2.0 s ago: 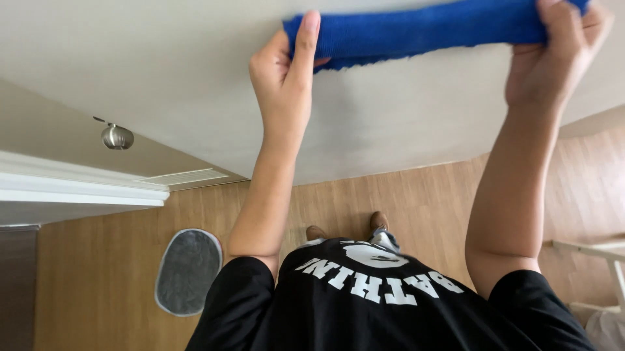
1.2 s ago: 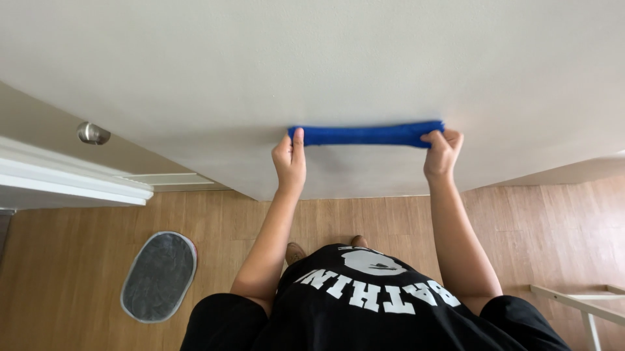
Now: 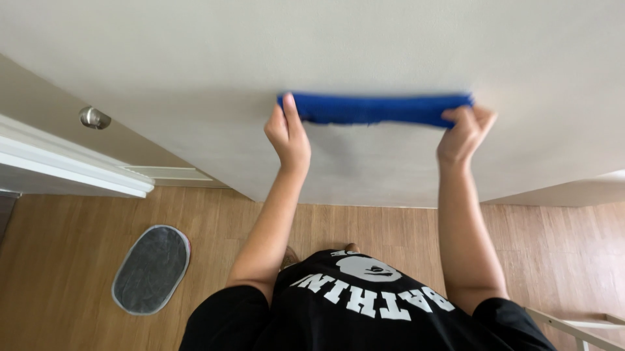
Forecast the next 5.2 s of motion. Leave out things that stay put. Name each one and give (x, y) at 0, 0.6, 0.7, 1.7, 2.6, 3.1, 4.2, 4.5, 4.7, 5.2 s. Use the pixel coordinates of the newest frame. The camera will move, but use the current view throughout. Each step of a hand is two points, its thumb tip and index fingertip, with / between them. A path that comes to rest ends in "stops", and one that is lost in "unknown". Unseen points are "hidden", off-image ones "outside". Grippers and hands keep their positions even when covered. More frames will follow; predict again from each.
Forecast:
blue cleaning cloth: (376, 109) (363, 140) (360, 143) (367, 141) (396, 84) (411, 78) (400, 74) (426, 46) (398, 74) (373, 117)
left hand: (286, 103)/(291, 126) (301, 141)/(295, 154) (303, 145)/(297, 157) (307, 138)/(312, 144) (289, 81)/(290, 99) (288, 74)/(286, 99) (284, 67)/(295, 80) (268, 23)/(257, 57) (280, 72)/(290, 84) (282, 124)/(292, 109)
right hand: (449, 115)/(464, 117) (417, 145)/(432, 156) (412, 150)/(429, 158) (422, 146)/(431, 151) (494, 96)/(502, 106) (517, 78)/(520, 84) (497, 89)/(524, 91) (595, 30)/(576, 31) (499, 91)/(508, 101) (455, 128)/(443, 118)

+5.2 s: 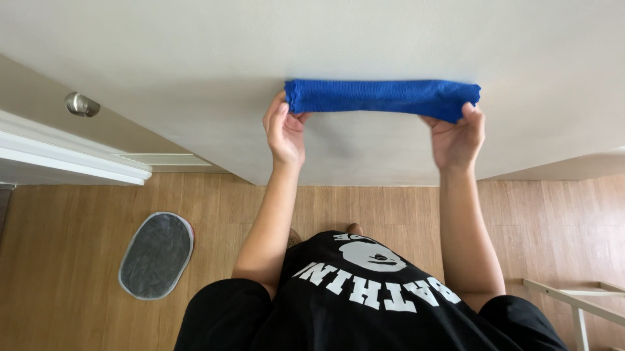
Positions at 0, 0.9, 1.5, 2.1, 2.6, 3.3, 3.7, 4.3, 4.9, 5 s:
blue cleaning cloth: (382, 96) (361, 136) (375, 107) (388, 75) (374, 111) (427, 29) (417, 49) (392, 95) outside (436, 8)
left hand: (283, 106)/(293, 89) (317, 130)/(342, 133) (315, 115)/(315, 106) (309, 77)/(320, 70) (320, 114)/(323, 110) (324, 30)/(347, 26) (338, 68)/(353, 70) (319, 103)/(318, 111) outside (316, 5)/(302, 32)
right hand: (469, 105)/(456, 94) (414, 114)/(393, 111) (433, 114)/(408, 99) (447, 89)/(455, 80) (421, 116)/(433, 111) (515, 40)/(496, 11) (503, 42)/(477, 21) (446, 87)/(434, 76) (555, 8)/outside (522, 38)/(524, 29)

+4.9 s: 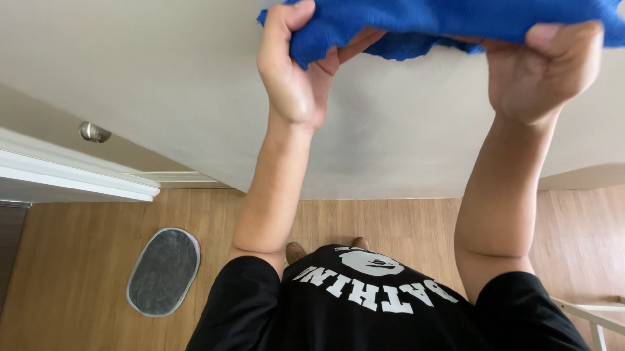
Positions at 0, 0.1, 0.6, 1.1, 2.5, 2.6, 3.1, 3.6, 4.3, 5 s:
blue cleaning cloth: (435, 20) (424, 33) (394, 83) (431, 19) (372, 115) (365, 129) (387, 106) (392, 124) (462, 60) (404, 125)
left hand: (306, 6)/outside (311, 35)/(298, 59) (310, 86)/(303, 74) outside (309, 109)/(300, 116) (310, 123)/(301, 127) (320, 95)/(311, 100) (329, 114)/(326, 122) (352, 45)/(326, 72) (347, 115)/(335, 119)
right hand: (537, 30)/(535, 17) (509, 57)/(511, 49) (474, 83)/(458, 65) unknown

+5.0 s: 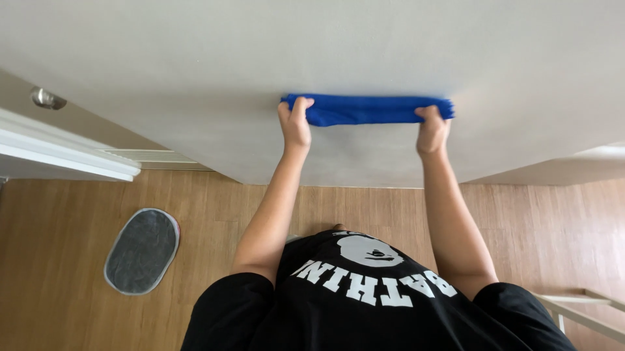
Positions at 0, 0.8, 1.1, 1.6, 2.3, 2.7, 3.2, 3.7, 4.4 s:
blue cleaning cloth: (368, 110) (389, 111) (384, 116) (435, 75) (476, 58) (415, 114) (474, 58) (501, 29) (591, 3)
left hand: (309, 96)/(300, 101) (329, 99)/(320, 106) (333, 105)/(320, 117) (362, 58)/(341, 84) (399, 46)/(364, 78) (355, 112)/(356, 121) (377, 57)/(373, 71) (390, 19)/(389, 43) outside/(410, 25)
right hand: (421, 109)/(430, 108) (451, 117)/(461, 112) (434, 126)/(439, 125) (500, 93)/(515, 99) (589, 44)/(581, 64) (476, 117)/(486, 119) (565, 66)/(586, 74) (607, 40)/outside unknown

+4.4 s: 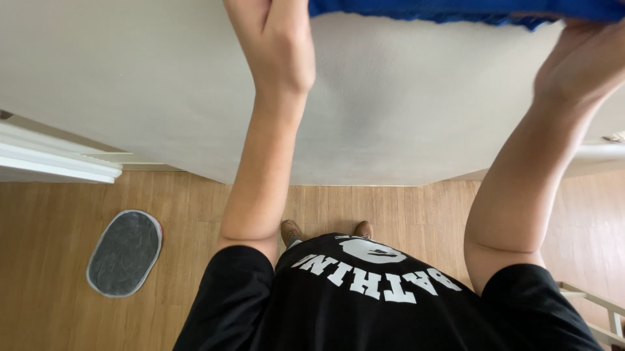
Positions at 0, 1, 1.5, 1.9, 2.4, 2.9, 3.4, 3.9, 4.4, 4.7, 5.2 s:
blue cleaning cloth: (454, 10) (451, 8) (374, 112) (422, 31) (367, 116) (430, 2) (368, 116) (425, 16) (363, 117) (363, 127) (375, 134)
left hand: outside/(286, 32) (312, 24)/(305, 60) (309, 117)/(313, 124) (301, 42)/(298, 63) (305, 120)/(303, 132) (277, 3)/(277, 32) (305, 119)/(308, 126) (295, 25)/(287, 41) (304, 122)/(304, 126) (302, 130)/(296, 128) (310, 132)/(310, 120)

